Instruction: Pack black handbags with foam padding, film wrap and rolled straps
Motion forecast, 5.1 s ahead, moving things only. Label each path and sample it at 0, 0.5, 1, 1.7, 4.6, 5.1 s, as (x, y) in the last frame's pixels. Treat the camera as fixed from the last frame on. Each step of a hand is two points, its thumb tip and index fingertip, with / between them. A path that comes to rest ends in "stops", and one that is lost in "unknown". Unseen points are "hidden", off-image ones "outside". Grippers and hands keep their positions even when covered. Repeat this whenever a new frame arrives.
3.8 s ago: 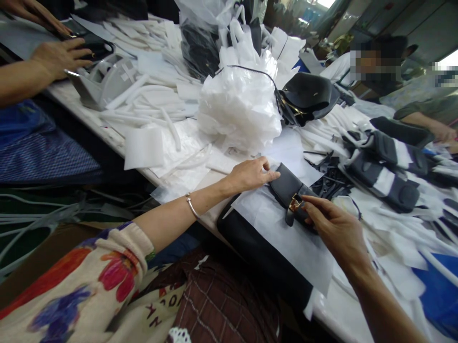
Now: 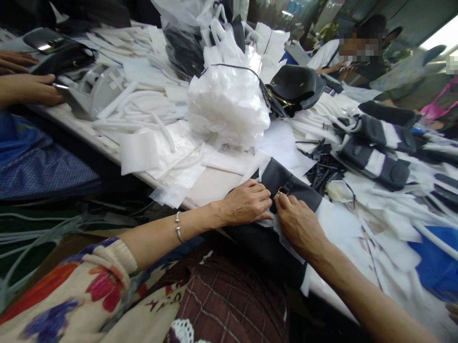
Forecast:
black handbag with rolled straps: (268, 224) (271, 223) (269, 220) (273, 225) (284, 211) (286, 223)
white foam sheet: (276, 222) (278, 216) (264, 206) (274, 219) hidden hidden
left hand: (272, 219)/(267, 203) (260, 182)/(259, 167) (253, 167)/(250, 168) (272, 228)/(287, 192) (291, 204)/(296, 197) (296, 218)/(301, 212)
right hand: (285, 210)/(276, 205) (301, 203)/(282, 196) (297, 214)/(279, 199) (280, 206)/(287, 186) unknown

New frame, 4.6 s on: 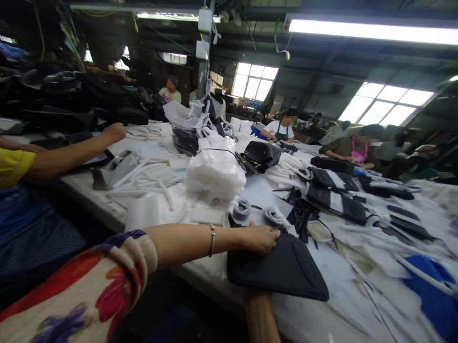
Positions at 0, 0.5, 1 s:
black handbag with rolled straps: (272, 255) (276, 269) (269, 277)
left hand: (275, 246)/(279, 240) (282, 261)/(287, 255) (275, 273)/(287, 262)

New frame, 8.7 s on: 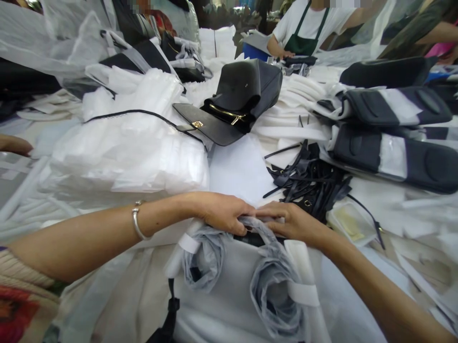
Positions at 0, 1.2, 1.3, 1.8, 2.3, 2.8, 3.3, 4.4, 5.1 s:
black handbag with rolled straps: (240, 300) (238, 302) (238, 301) (240, 302) (250, 307) (243, 309) (245, 311) (216, 339) outside
translucent film strip: hidden hidden hidden hidden (249, 261) (209, 299) stops
left hand: (242, 235)/(248, 233) (261, 228)/(268, 224) (257, 230)/(270, 227) (260, 227)/(262, 224) (236, 291)/(235, 281) (257, 252)/(254, 221) (239, 248)/(256, 211) (218, 239)/(232, 220) (231, 289)/(249, 273)
right hand: (259, 225)/(251, 220) (266, 231)/(251, 210) (266, 230)/(249, 205) (267, 231)/(248, 207) (261, 229)/(252, 223) (260, 217)/(260, 222) (307, 275)/(287, 238) outside outside

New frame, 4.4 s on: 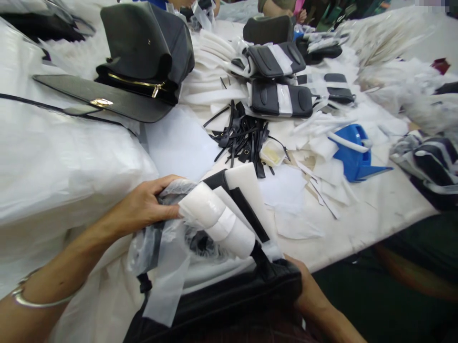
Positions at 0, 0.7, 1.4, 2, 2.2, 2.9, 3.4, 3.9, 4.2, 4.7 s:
black handbag with rolled straps: (211, 272) (223, 289) (231, 322) (231, 322) (231, 322) (231, 322) (216, 290) (222, 263) (211, 289) (206, 309)
translucent film strip: (168, 276) (168, 276) (203, 228) (175, 191) (180, 155) (203, 230) (200, 251) (203, 224) (203, 244) (209, 247)
translucent film strip: hidden (254, 301) (228, 271) (229, 291) (229, 288) (250, 245) (254, 291) stops
left hand: (185, 210)/(192, 190) (207, 234)/(217, 216) (205, 256)/(212, 250) (146, 152)/(154, 173) (154, 94)/(158, 110) (216, 260)/(216, 256) (215, 273)/(218, 266) (223, 272)/(222, 264) (225, 276)/(221, 270) (193, 284)/(160, 280)
right hand: (268, 277)/(267, 282) outside outside outside outside (242, 318)/(252, 305) (217, 221)/(193, 210) (211, 196)/(197, 182) (208, 226)/(192, 231) (211, 252)/(197, 247)

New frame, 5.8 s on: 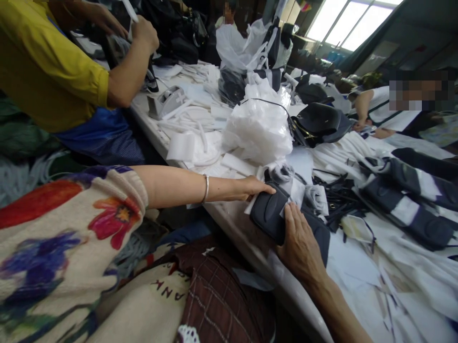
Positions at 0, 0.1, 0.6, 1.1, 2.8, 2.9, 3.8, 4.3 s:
black handbag with rolled straps: (290, 214) (293, 207) (305, 204) (311, 197) (307, 201) (307, 201) (291, 210) (284, 215)
translucent film strip: (252, 280) (252, 280) (252, 280) (252, 280) (254, 286) (254, 286) (243, 250) (227, 255)
left hand: (276, 193)/(268, 192) (282, 189)/(278, 190) (259, 242)/(264, 231) (262, 256)/(260, 254) unknown
right hand: (277, 236)/(285, 206) (292, 236)/(292, 203) (319, 211)/(316, 211) (322, 202)/(324, 206) (318, 211)/(301, 197) (319, 211)/(302, 197) unknown

